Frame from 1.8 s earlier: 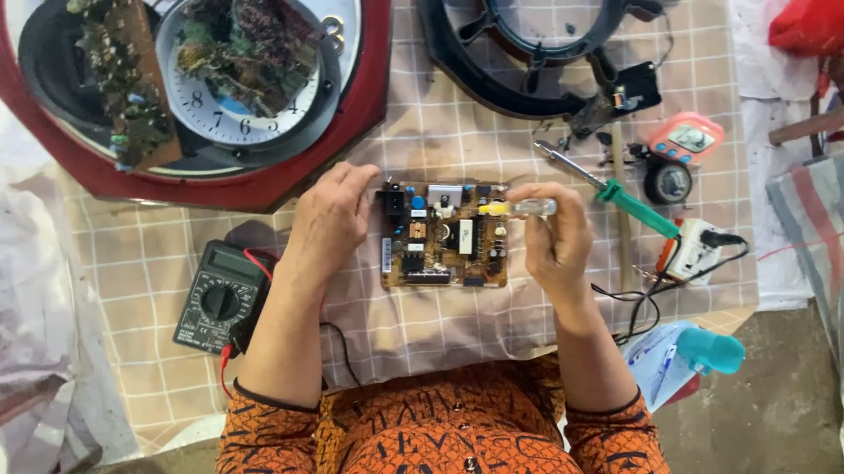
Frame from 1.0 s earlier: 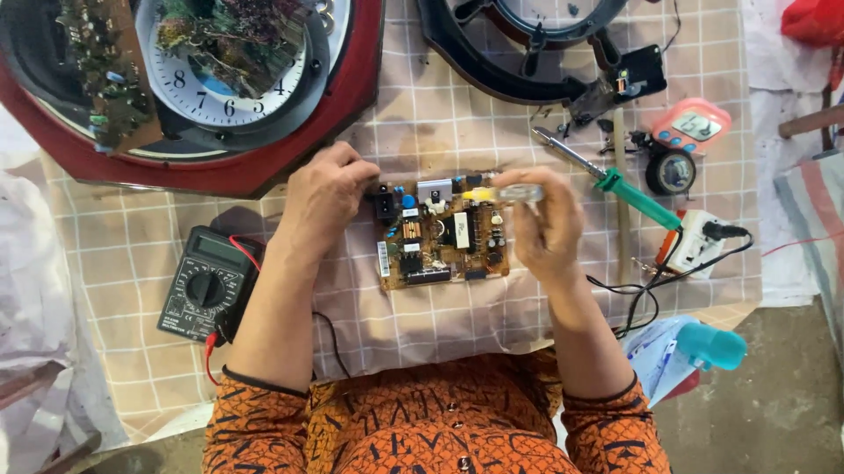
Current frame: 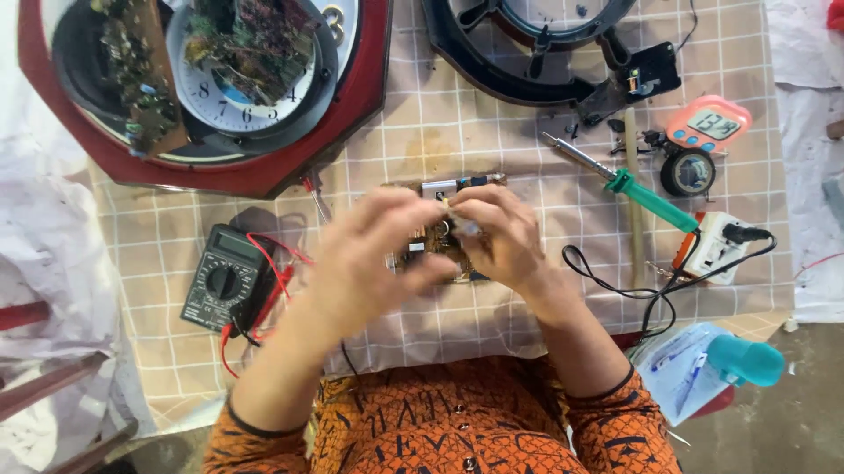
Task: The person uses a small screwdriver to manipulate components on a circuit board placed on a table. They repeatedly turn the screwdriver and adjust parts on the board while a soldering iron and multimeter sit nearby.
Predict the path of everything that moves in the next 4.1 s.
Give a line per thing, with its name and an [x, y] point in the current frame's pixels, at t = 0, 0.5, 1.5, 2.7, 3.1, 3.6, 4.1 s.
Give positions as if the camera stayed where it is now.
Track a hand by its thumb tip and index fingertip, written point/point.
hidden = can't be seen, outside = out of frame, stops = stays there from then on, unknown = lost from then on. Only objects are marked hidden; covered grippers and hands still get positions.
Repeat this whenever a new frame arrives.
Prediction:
small clear-handled screwdriver with yellow neck: [460, 221] [505, 233] [492, 217] [460, 195] [454, 206] [467, 188] [518, 195]
left hand: [461, 255]/[449, 213] [510, 231]/[517, 225] [509, 221]/[512, 200] [471, 200]/[471, 171] [471, 209]/[468, 184] [467, 200]/[463, 170] [518, 205]/[527, 174]
right hand: [452, 229]/[451, 211] [468, 232]/[459, 203] [473, 228]/[462, 197] [541, 262]/[533, 252] [519, 277]/[513, 266] [526, 274]/[516, 255] [530, 276]/[518, 254]

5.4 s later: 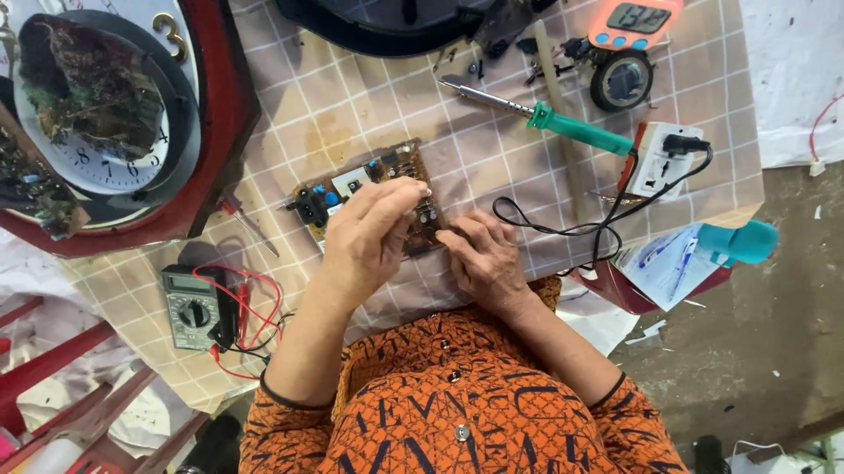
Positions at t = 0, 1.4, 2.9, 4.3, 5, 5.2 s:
small clear-handled screwdriver with yellow neck: [417, 192] [416, 201] [407, 207] [415, 204] [299, 219] [305, 216]
left hand: [418, 207]/[426, 186] [418, 214]/[422, 203] [428, 229]/[431, 209] [424, 218]/[434, 208] [285, 237]/[283, 226] [295, 233]/[293, 225]

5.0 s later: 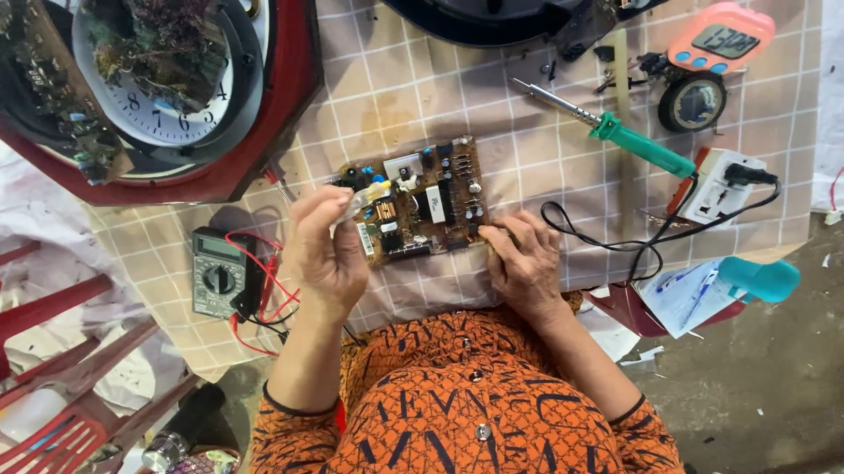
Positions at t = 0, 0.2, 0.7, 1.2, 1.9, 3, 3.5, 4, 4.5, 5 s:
small clear-handled screwdriver with yellow neck: [364, 198] [370, 195] [377, 195] [389, 195] [395, 207] [396, 201] stops
left hand: [348, 214]/[347, 203] [358, 211]/[358, 203] [364, 215]/[368, 209] [379, 218]/[389, 210] [408, 241]/[403, 232] [396, 231]/[402, 231] [399, 231]/[403, 228] [396, 227]/[400, 223] [387, 225]/[392, 221] [405, 227]/[398, 212]

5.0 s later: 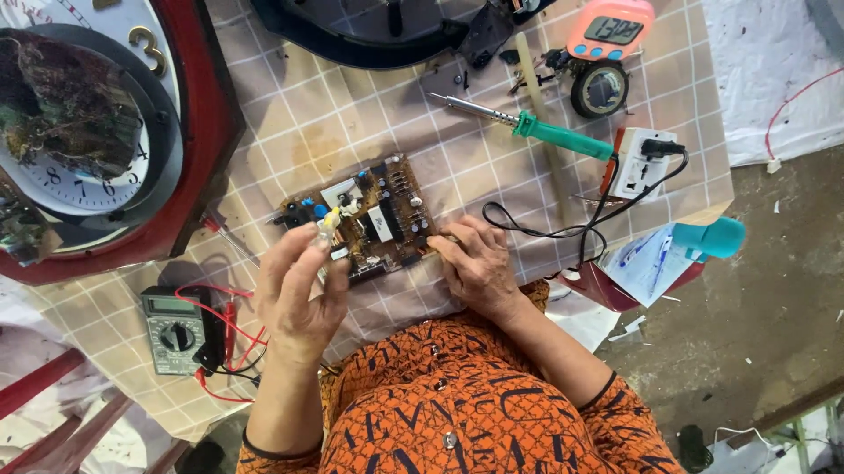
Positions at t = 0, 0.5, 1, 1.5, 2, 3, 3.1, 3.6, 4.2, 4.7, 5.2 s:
small clear-handled screwdriver with yellow neck: [327, 226] [329, 228] [327, 227] [330, 227] [331, 227] [333, 229] [331, 229] [225, 280] [240, 294] [201, 274] hidden
left hand: [341, 254]/[330, 242] [331, 253]/[330, 250] [327, 253]/[328, 247] [332, 253]/[331, 246] [351, 253]/[335, 241] [340, 253]/[337, 249] [333, 251]/[331, 245] [204, 317]/[187, 303] [228, 317]/[216, 310] [195, 293]/[188, 287] [276, 231]/[274, 213]

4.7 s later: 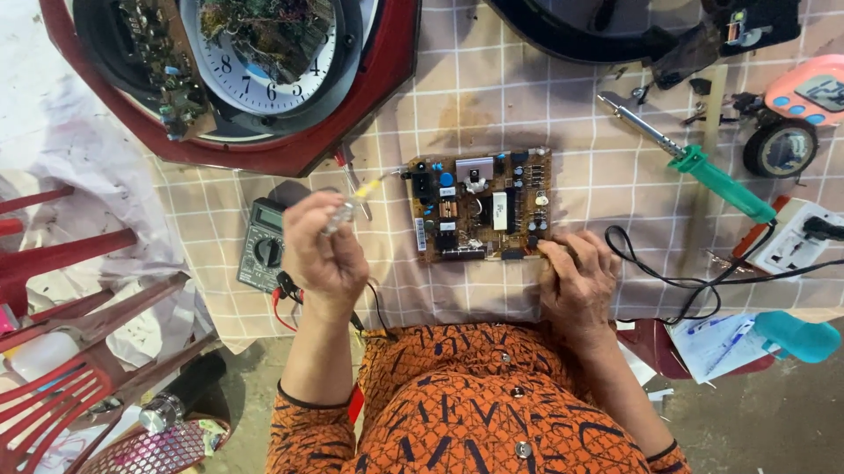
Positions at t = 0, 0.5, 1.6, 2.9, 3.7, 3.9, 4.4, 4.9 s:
small clear-handled screwdriver with yellow neck: [351, 205] hidden [388, 174] [433, 188] [430, 195] [409, 197] [486, 223] [488, 206]
brown circuit board with white transformer: [480, 205] [484, 206] [498, 214] [523, 214] [522, 215] [524, 218] [525, 247] [509, 221]
left hand: [341, 221]/[335, 213] [396, 186]/[400, 168] [398, 184]/[394, 172] [445, 188]/[446, 182] [438, 195]/[442, 191] [436, 196]/[432, 170] [498, 287]/[471, 212] [442, 194]/[441, 179]
right hand: [547, 259]/[541, 245] [549, 257]/[542, 243] [531, 243]/[541, 217] [562, 240]/[572, 216] [563, 239]/[573, 217] [563, 242]/[574, 215] [448, 229]/[458, 204] [471, 206]/[457, 183]

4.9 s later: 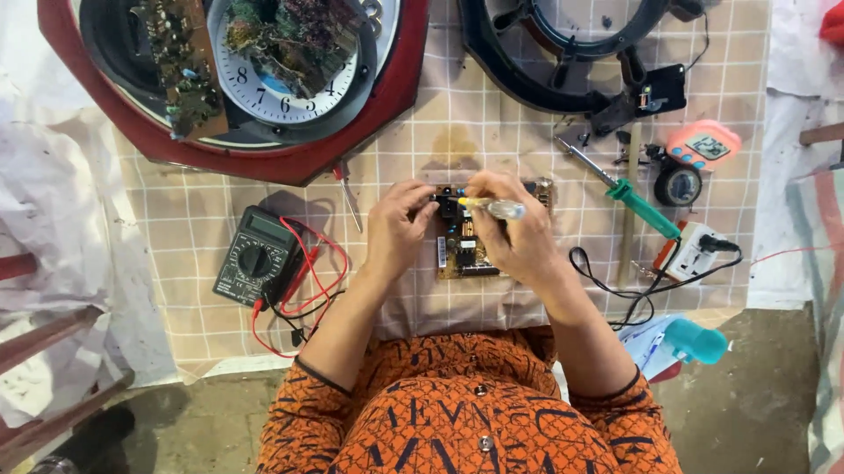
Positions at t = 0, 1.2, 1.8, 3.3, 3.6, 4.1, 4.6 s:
small clear-handled screwdriver with yellow neck: [491, 207] [457, 204] [447, 196] [443, 206] [437, 211] [436, 200] [467, 182]
left hand: [436, 205]/[436, 192] [435, 207]/[436, 199] [438, 201]/[443, 198] [452, 208]/[459, 193] [446, 209]/[450, 184] [449, 204]/[445, 176] [469, 185]/[471, 167]
right hand: [476, 207]/[465, 187] [442, 205]/[432, 185] [459, 198]/[438, 175] [447, 213]/[434, 192] [440, 226]/[427, 198] [519, 192]/[521, 182] [516, 248]/[520, 226]

